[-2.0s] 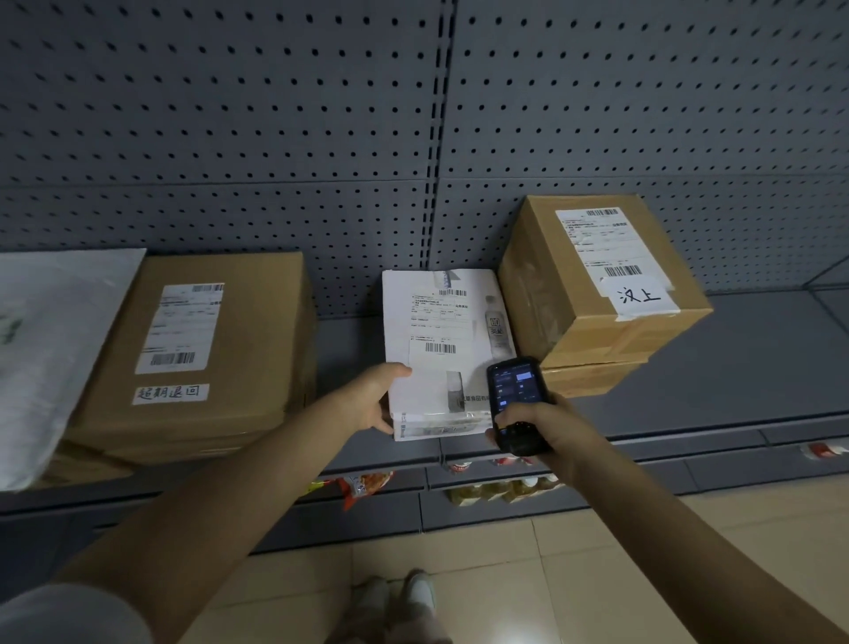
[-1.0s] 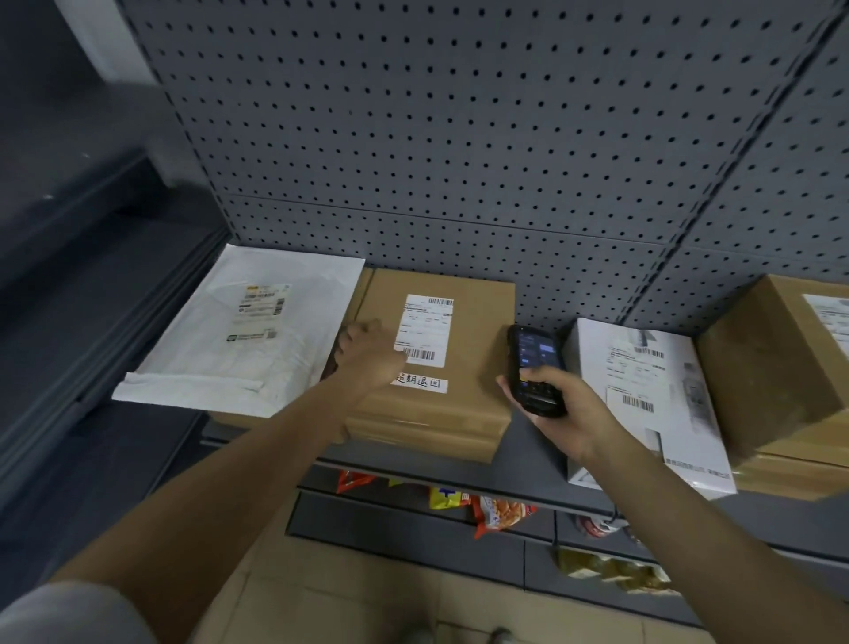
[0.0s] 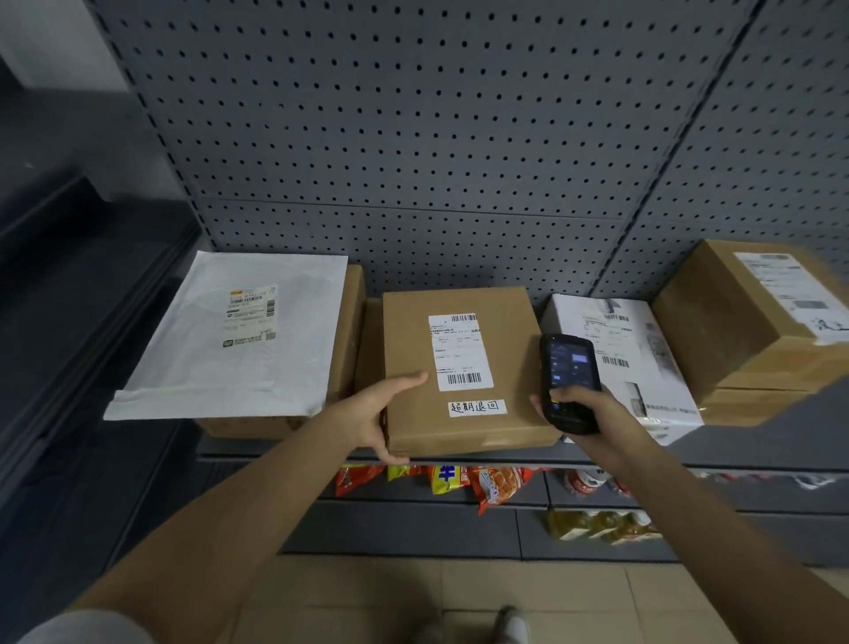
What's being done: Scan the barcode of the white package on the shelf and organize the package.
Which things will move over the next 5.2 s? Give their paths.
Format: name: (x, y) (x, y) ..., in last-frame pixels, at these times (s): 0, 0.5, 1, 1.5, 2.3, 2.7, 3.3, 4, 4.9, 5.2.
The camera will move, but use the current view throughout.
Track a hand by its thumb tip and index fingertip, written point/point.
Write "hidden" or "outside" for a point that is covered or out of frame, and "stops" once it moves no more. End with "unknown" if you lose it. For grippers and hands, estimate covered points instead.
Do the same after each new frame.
black handheld barcode scanner: (570, 382) (643, 385) outside outside outside outside (785, 438) (740, 380) (711, 351) (595, 338)
flat brown cardboard box with labels: (464, 367) (505, 328) (622, 291) (612, 314) (599, 313) (594, 310) (609, 316) (611, 336) (612, 336) (642, 332)
left hand: (438, 382)/(416, 395) (459, 396)/(450, 378) (605, 445)/(523, 353) (583, 478)/(503, 361) (572, 485)/(496, 365) (572, 467)/(526, 384) (581, 356)/(562, 352) (617, 341)/(597, 352) (585, 327)/(538, 338) (485, 338)/(438, 338)
right hand: (547, 395)/(551, 365) (612, 406)/(617, 361) outside/(791, 567) outside/(769, 642) outside outside/(771, 602) (743, 475)/(808, 409) (724, 412)/(749, 364) (692, 386)/(713, 335) (582, 381)/(598, 323)

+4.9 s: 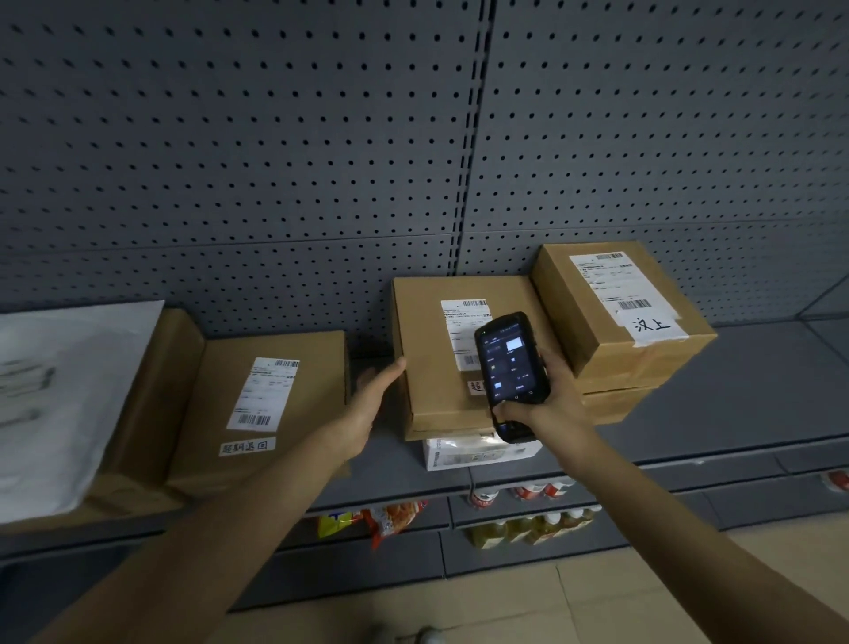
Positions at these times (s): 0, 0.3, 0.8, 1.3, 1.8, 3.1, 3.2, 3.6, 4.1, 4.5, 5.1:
black handheld barcode scanner: (512, 374) (393, 375) (323, 437) (350, 445) (357, 447) (357, 499) (349, 506) (345, 597) outside outside outside
flat brown cardboard box with labels: (467, 352) (504, 341) stops
flat brown cardboard box with labels: (263, 409) (263, 409) (269, 407) (291, 410) (300, 414) (280, 448) (270, 442) (214, 349) (278, 342) (268, 336) (264, 348)
left hand: (404, 358)/(378, 368) (290, 385)/(261, 385) (231, 441)/(198, 415) (255, 436)/(222, 410) (248, 434)/(236, 444) (207, 506)/(222, 497) (189, 513)/(210, 492) (104, 552)/(77, 428) outside/(67, 447) outside/(78, 448) (104, 629)/(93, 437)
right hand: (497, 413)/(513, 356) (379, 426)/(400, 357) (299, 469)/(329, 422) (325, 479)/(358, 431) (325, 483)/(373, 425) (336, 550)/(368, 472) (319, 566)/(361, 473) outside/(345, 532) unknown

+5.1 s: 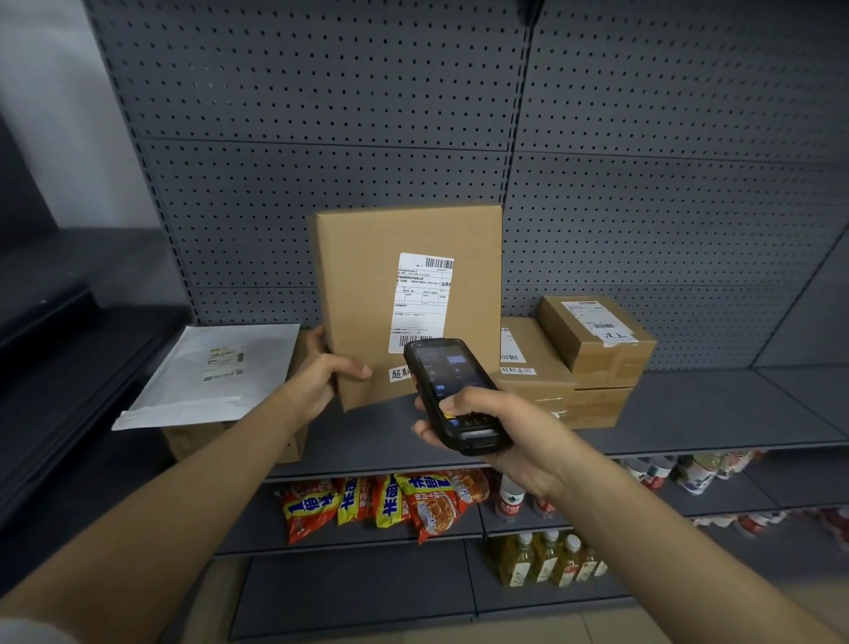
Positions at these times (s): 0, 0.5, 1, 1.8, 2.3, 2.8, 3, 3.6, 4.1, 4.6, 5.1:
black handheld barcode scanner: (456, 393) (445, 390) (434, 389) (537, 342) (582, 334) (576, 345) (575, 341) (576, 338) (507, 316) (311, 350) (260, 375)
flat brown cardboard box with labels: (411, 303) (406, 306) (395, 307) (465, 305) (500, 320) (502, 337) (503, 336) (503, 337) (515, 331) stops
white padded mailer: (216, 373) (216, 373) (216, 373) (216, 373) (216, 373) (216, 373) (216, 373) (216, 373) (216, 373) (216, 373) (237, 381)
left hand: (370, 378)/(344, 328) (367, 376)/(340, 330) (356, 373)/(333, 330) (434, 316)/(430, 323) (494, 307)/(483, 323) (493, 325)/(492, 334) (493, 323)/(493, 333) (492, 322)/(487, 336) (420, 320)/(416, 327) (234, 356)/(240, 356) (164, 390)/(142, 380)
right hand: (438, 412)/(421, 393) (427, 410)/(413, 389) (414, 403)/(404, 390) (508, 364)/(543, 330) (566, 349)/(582, 326) (561, 356)/(574, 339) (562, 352)/(575, 336) (556, 350)/(569, 333) (491, 335)/(507, 309) (293, 364)/(306, 350) (239, 391)/(254, 373)

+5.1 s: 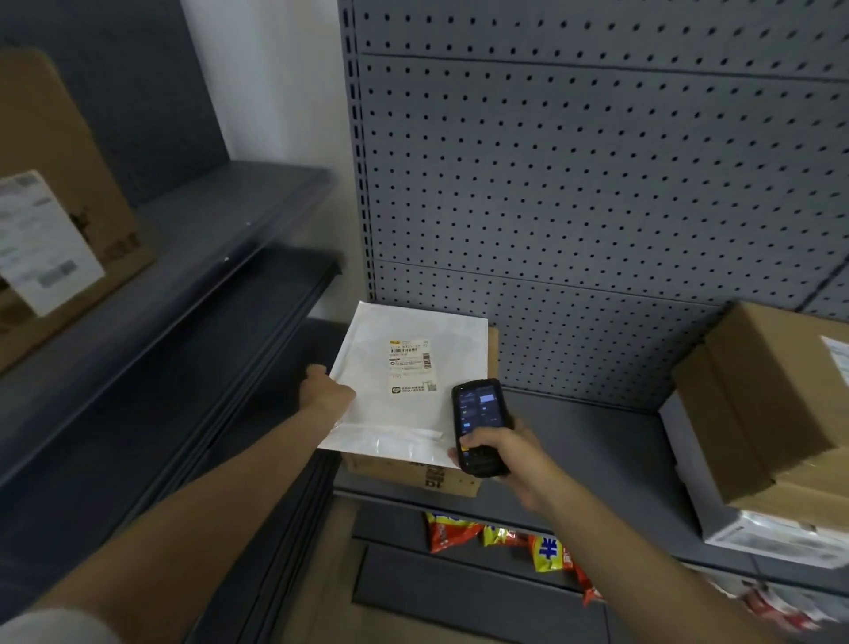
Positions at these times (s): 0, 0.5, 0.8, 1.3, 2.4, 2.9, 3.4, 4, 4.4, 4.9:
black handheld barcode scanner: (483, 425) (513, 430) (571, 444) (794, 479) outside outside outside outside outside outside
white padded mailer: (411, 381) (428, 381) (500, 349) (605, 305) (637, 338) (640, 342) (640, 345) (647, 327) (807, 306) (841, 387)
left hand: (348, 396)/(322, 375) (370, 376)/(362, 368) (435, 351)/(434, 347) (538, 360)/(546, 349) (559, 427)/(560, 424) (561, 430)/(562, 420) (560, 433)/(560, 418) (576, 421)/(575, 426) (765, 375)/(758, 357) outside/(833, 388)
right hand: (458, 446)/(471, 416) (488, 446)/(495, 423) (545, 455)/(548, 432) (777, 504)/(712, 445) outside outside outside outside outside outside

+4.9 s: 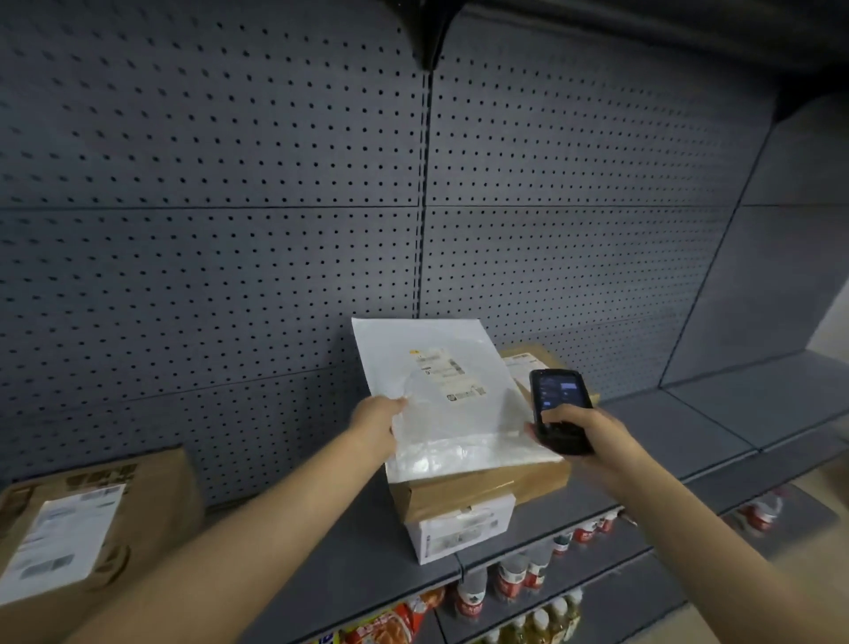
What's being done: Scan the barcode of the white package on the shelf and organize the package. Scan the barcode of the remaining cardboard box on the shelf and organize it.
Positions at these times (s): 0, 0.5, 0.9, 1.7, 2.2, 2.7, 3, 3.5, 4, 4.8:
black handheld barcode scanner: (562, 409) (528, 392) (527, 393) (385, 388) (157, 526) (131, 547) (194, 548) (314, 607) outside outside
white padded mailer: (444, 396) (437, 413) (442, 413) (470, 387) stops
printed cardboard carton: (86, 544) (86, 544) (86, 544) (86, 544) (120, 576) (150, 564) (209, 538) (298, 569) (287, 579) (300, 573)
left hand: (411, 403)/(406, 404) (402, 412)/(404, 407) (409, 411)/(410, 409) (250, 439)/(251, 430) outside outside (38, 566)/(42, 549) (156, 641)/(142, 596) outside/(133, 638) outside
right hand: (540, 419)/(545, 400) (510, 402)/(511, 389) (508, 402)/(509, 391) (374, 418)/(376, 383) (125, 557)/(144, 527) (93, 583)/(125, 546) (159, 588)/(198, 533) outside/(309, 587) outside/(294, 625) outside

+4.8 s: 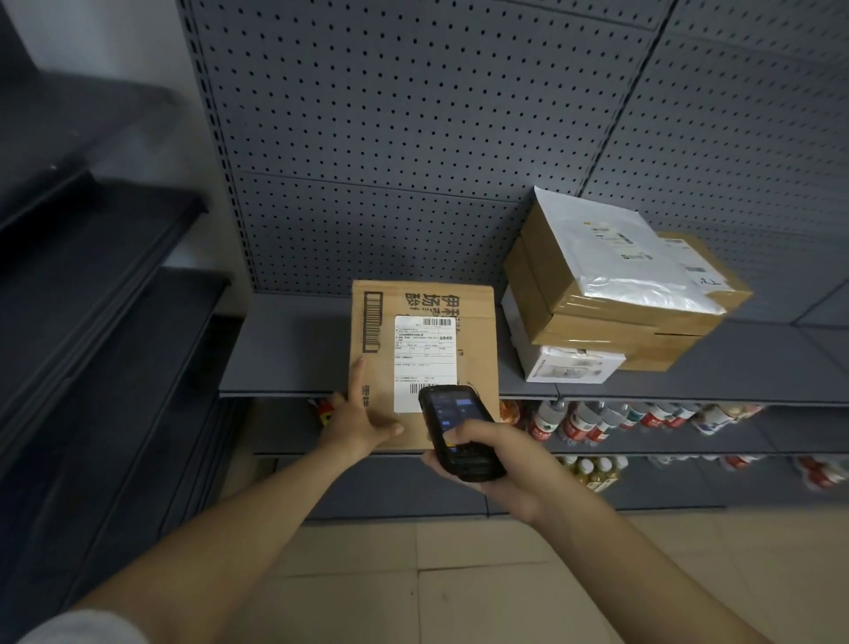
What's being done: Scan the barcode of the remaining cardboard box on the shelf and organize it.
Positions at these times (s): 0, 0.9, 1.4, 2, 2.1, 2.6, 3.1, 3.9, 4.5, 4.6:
black handheld barcode scanner: (460, 430) (456, 441) (462, 434) (486, 383) (485, 376) (519, 335) (523, 315) (522, 314) (522, 292) (524, 280)
printed cardboard carton: (424, 361) (424, 364) (425, 363) (415, 343) (415, 341) (457, 306) (463, 301) (462, 306) (464, 315) (464, 315)
left hand: (398, 428)/(359, 354) (397, 430)/(361, 357) (398, 428)/(360, 353) (403, 369)/(371, 318) (403, 361)/(375, 315) (453, 349)/(423, 289) (464, 337)/(431, 277) (461, 335)/(432, 274) (459, 301)/(451, 277) (465, 280)/(462, 260)
right hand: (439, 444)/(432, 428) (434, 454)/(425, 444) (438, 450)/(434, 428) (463, 409)/(483, 376) (463, 401)/(482, 368) (506, 355)/(520, 323) (508, 330)/(520, 305) (508, 331)/(522, 304) (506, 303)/(515, 287) (510, 290)/(520, 272)

